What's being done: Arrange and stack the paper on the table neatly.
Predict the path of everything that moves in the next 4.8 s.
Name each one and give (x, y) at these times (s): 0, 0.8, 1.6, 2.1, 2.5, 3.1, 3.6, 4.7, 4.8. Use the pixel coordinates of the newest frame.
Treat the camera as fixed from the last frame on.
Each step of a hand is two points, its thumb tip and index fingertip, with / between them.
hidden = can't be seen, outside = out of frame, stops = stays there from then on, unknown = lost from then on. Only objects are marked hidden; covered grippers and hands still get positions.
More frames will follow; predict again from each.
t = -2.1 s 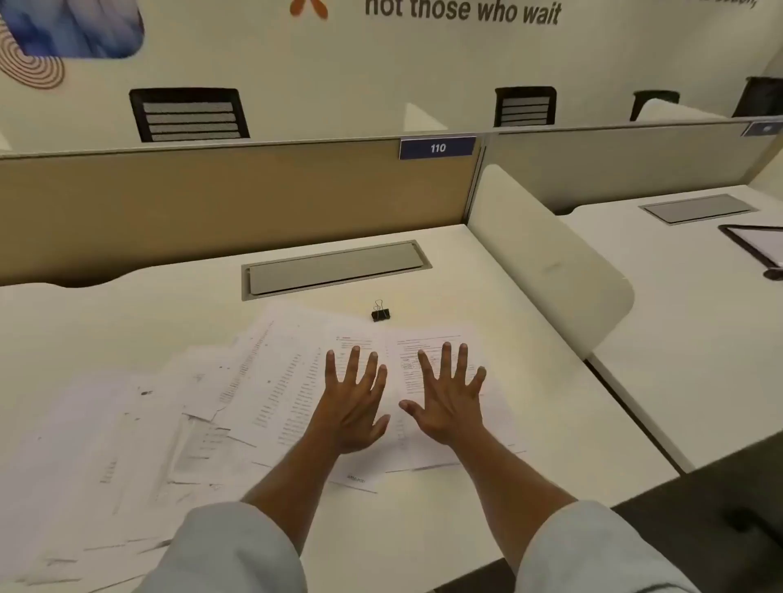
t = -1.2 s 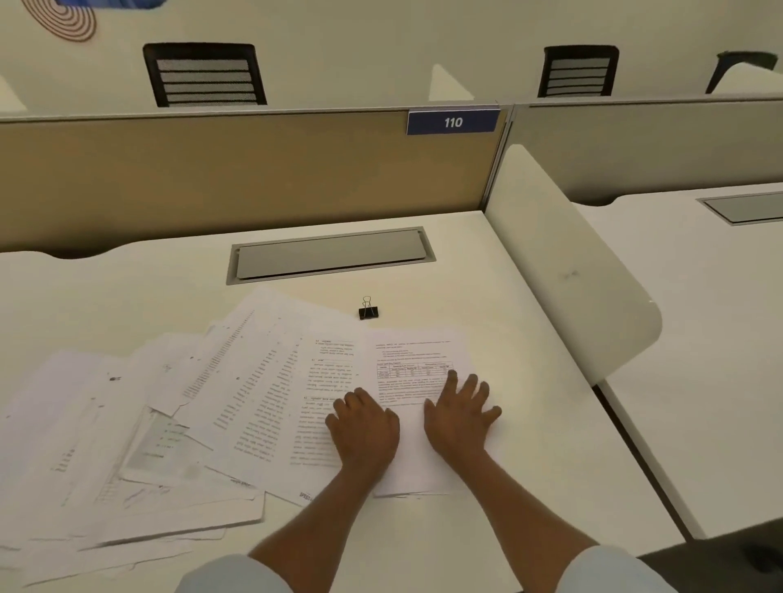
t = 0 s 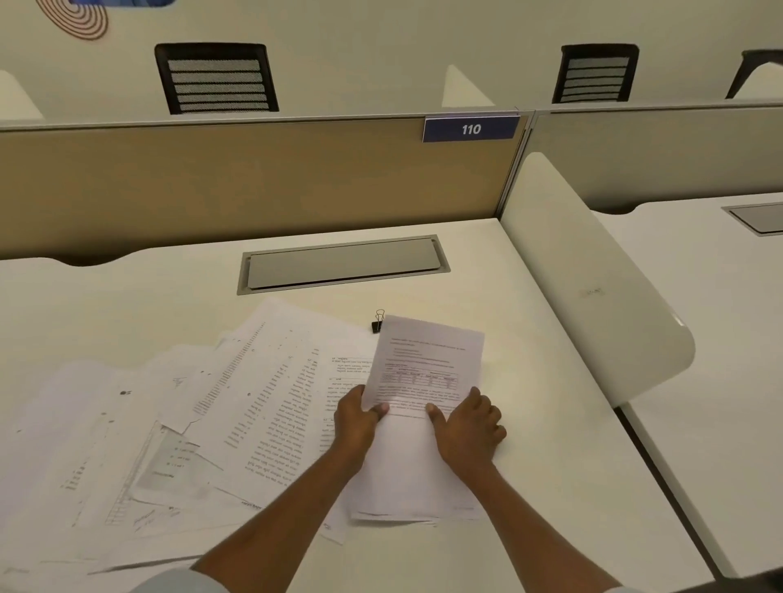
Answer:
stack of printed white paper sheets: (416, 413) (372, 435) (337, 437) (326, 431) (314, 423) (309, 418) (302, 414) (302, 392) (306, 381)
left hand: (387, 403)/(380, 388) (335, 418)/(317, 410) (296, 400)/(295, 390) (296, 387)/(281, 369) (289, 375)/(280, 358) (283, 371)/(268, 364) (281, 371)/(262, 358) (271, 364)/(271, 343) (273, 357)/(271, 336)
right hand: (431, 404)/(476, 395) (391, 432)/(420, 411) (377, 428)/(388, 420) (353, 419)/(379, 411) (349, 412)/(367, 398) (336, 400)/(358, 389) (321, 396)/(351, 379) (338, 363)/(365, 356) (332, 354)/(351, 342)

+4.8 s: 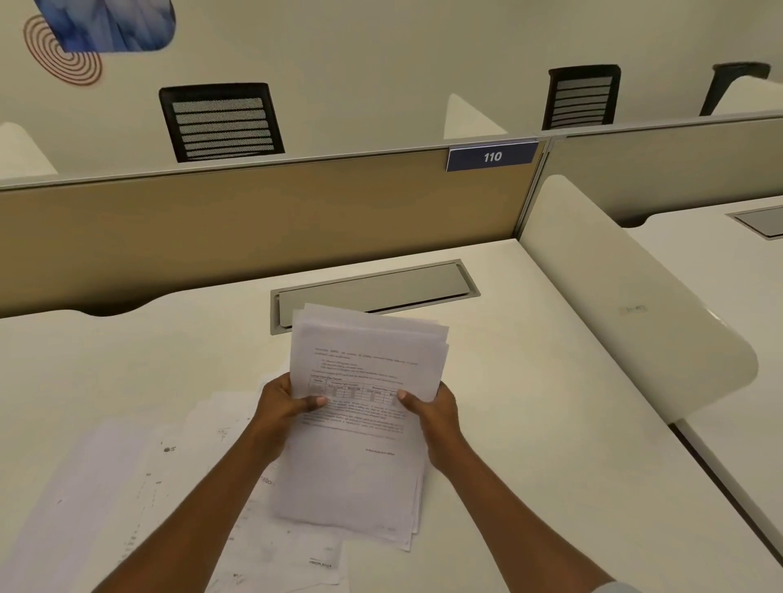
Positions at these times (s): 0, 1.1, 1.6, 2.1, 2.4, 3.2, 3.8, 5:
stack of printed white paper sheets: (361, 423) (410, 381) (388, 378) (324, 428) (308, 435) (307, 436) (302, 447) (290, 451)
left hand: (333, 402)/(326, 379) (380, 388)/(372, 374) (355, 385)/(348, 375) (297, 415)/(279, 407) (286, 420)/(265, 402) (283, 424)/(262, 412) (273, 434)/(252, 415) (253, 455)/(235, 449)
right hand: (394, 395)/(408, 379) (442, 389)/(449, 378) (421, 388)/(423, 375) (355, 424)/(361, 418) (343, 430)/(354, 432) (342, 436)/(352, 430) (344, 446)/(357, 434) (334, 436)/(334, 428)

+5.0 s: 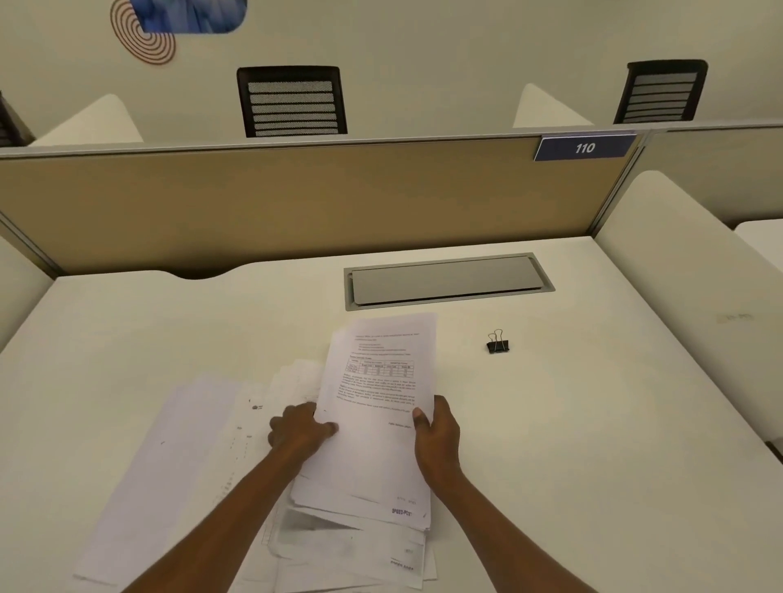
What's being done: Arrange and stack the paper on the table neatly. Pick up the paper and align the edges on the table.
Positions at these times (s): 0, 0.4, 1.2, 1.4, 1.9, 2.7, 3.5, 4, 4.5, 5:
stack of printed white paper sheets: (373, 422) (364, 434) (357, 433) (350, 435) (348, 435) (342, 431) (366, 392) (456, 335) (489, 376) (492, 364)
left hand: (338, 421)/(317, 414) (335, 428)/(307, 420) (315, 424)/(294, 403) (315, 423)/(298, 401) (311, 421)/(285, 405) (308, 410)/(263, 399) (327, 408)/(323, 370) (406, 366)/(393, 318) (458, 375)/(445, 344) (459, 372)/(450, 348)
right hand: (419, 412)/(418, 404) (409, 426)/(420, 410) (397, 441)/(413, 414) (393, 438)/(410, 417) (389, 435)/(405, 414) (384, 431)/(388, 411) (408, 409)/(416, 380) (502, 372)/(514, 352) (528, 399)/(534, 376) (527, 386)/(539, 365)

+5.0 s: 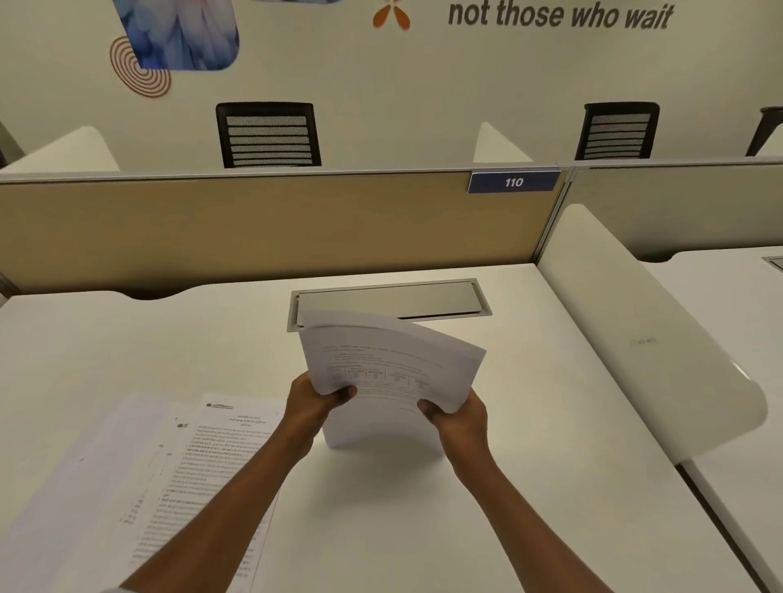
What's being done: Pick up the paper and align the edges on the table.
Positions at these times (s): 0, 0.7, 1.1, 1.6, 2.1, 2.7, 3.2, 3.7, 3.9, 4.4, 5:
stack of printed white paper sheets: (389, 383) (394, 383) (381, 377) (391, 380) (391, 379) (394, 381) (393, 387) (387, 380) (387, 388) (369, 399) (230, 475)
left hand: (358, 390)/(351, 367) (364, 390)/(352, 366) (362, 387)/(353, 363) (355, 371)/(343, 360) (348, 368)/(340, 353) (351, 379)/(349, 366) (364, 393)/(360, 361) (362, 392)/(355, 367) (358, 401)/(353, 378) (339, 403)/(331, 386) (202, 455)/(180, 435)
right hand: (420, 405)/(430, 384) (429, 377)/(458, 345) (379, 333)/(396, 283) (336, 350)/(351, 315) (328, 356)/(350, 316) (330, 368)/(357, 301) (429, 395)/(432, 363) (421, 385)/(425, 372) (420, 401)/(425, 384) (401, 406)/(407, 395) (261, 465)/(275, 447)

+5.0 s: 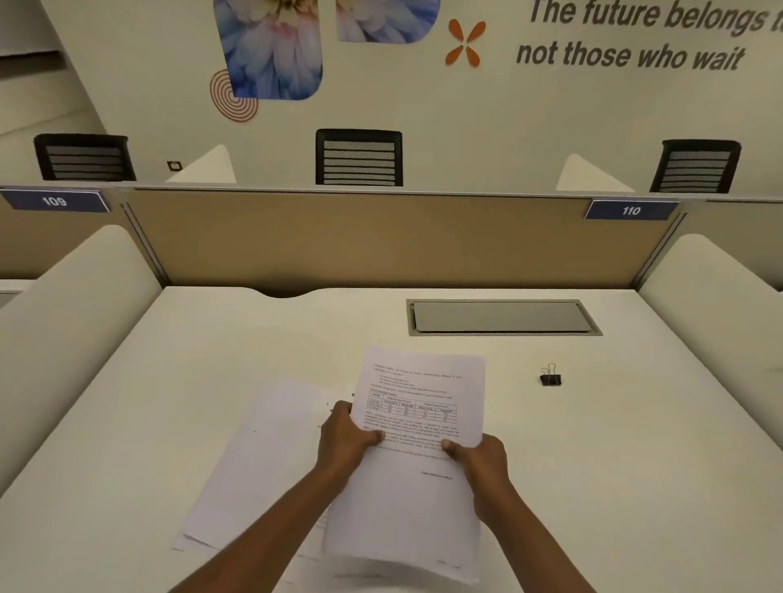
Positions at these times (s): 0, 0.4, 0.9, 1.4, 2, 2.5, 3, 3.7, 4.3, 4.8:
stack of printed white paper sheets: (411, 455) (387, 476) (382, 481) (379, 475) (367, 475) (371, 474) (373, 476) (363, 468) (344, 463) (345, 460)
left hand: (386, 433)/(362, 414) (360, 454)/(343, 435) (349, 456)/(338, 436) (345, 453)/(338, 427) (335, 455)/(323, 442) (345, 445)/(341, 428) (342, 449)/(338, 437) (335, 445)/(327, 424) (324, 438)/(300, 425) (327, 430)/(307, 419)
right hand: (440, 448)/(446, 434) (416, 464)/(426, 455) (425, 470)/(425, 465) (417, 462)/(415, 456) (408, 464)/(412, 452) (408, 468)/(415, 455) (413, 464)/(419, 457) (396, 457)/(407, 445) (376, 458)/(393, 438) (378, 452)/(398, 427)

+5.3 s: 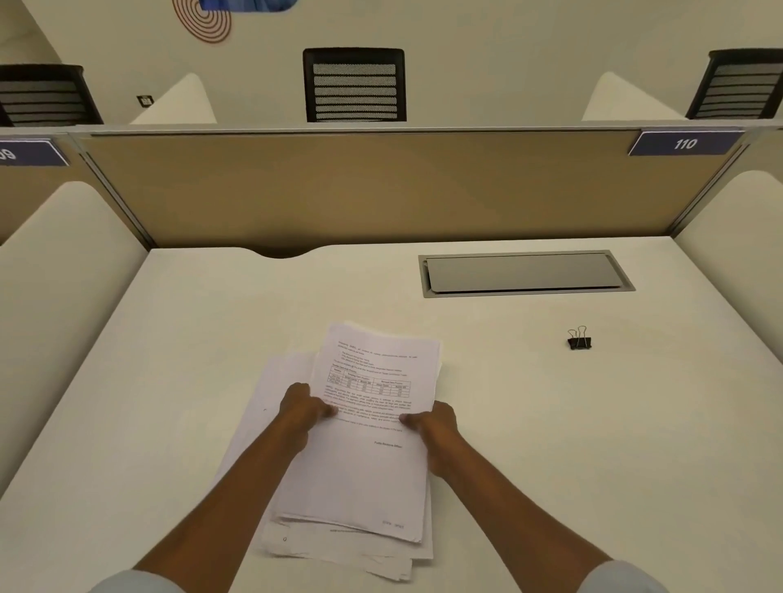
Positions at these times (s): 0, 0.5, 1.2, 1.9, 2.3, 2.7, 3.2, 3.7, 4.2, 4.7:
stack of printed white paper sheets: (367, 434) (406, 347) (420, 382) (423, 379) (425, 377) (421, 380) stops
left hand: (337, 412)/(323, 400) (365, 357)/(360, 331) (392, 388)/(383, 355) (377, 275)/(344, 281) (390, 279)/(336, 281) (347, 293)/(336, 284) (385, 350)/(374, 327) (399, 374)/(390, 341) (390, 376)/(387, 351) (389, 377)/(386, 351)
right hand: (398, 423)/(398, 404) (446, 373)/(456, 355) (449, 406)/(457, 387) (453, 406)/(461, 381) (450, 403)/(461, 375) (455, 403)/(461, 374) (455, 400)/(460, 377) (454, 400)/(459, 373) (460, 388)/(469, 362) (508, 311)/(492, 317)

